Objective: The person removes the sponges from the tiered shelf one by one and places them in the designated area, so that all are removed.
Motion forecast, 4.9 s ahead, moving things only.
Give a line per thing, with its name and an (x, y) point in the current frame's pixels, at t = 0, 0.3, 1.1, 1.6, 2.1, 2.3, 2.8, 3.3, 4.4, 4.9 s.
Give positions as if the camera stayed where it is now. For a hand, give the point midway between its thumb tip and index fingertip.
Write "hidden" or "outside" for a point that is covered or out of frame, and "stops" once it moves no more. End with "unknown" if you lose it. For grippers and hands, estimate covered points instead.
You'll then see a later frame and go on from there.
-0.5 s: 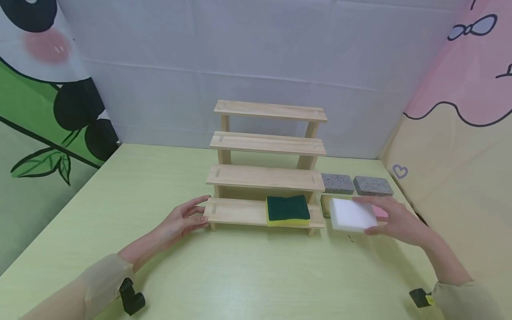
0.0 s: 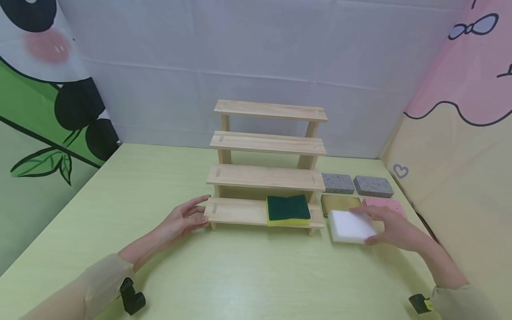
white sponge: (352, 227) (350, 232) (351, 238) stops
right hand: (349, 227) (348, 231) (347, 238) (347, 239) (347, 233) (347, 228) (337, 210) (319, 198) (285, 211) (283, 213)

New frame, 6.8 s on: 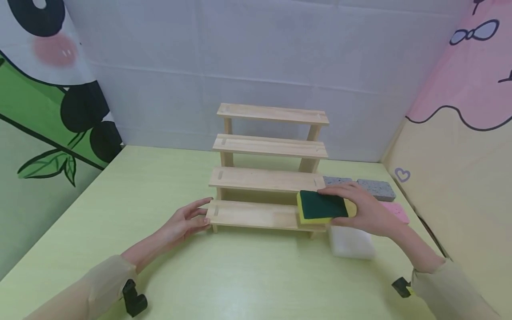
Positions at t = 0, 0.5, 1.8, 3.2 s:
green and yellow sponge: (322, 207) (350, 204) (400, 224) (400, 244)
right hand: (318, 207) (343, 204) (394, 224) (393, 243)

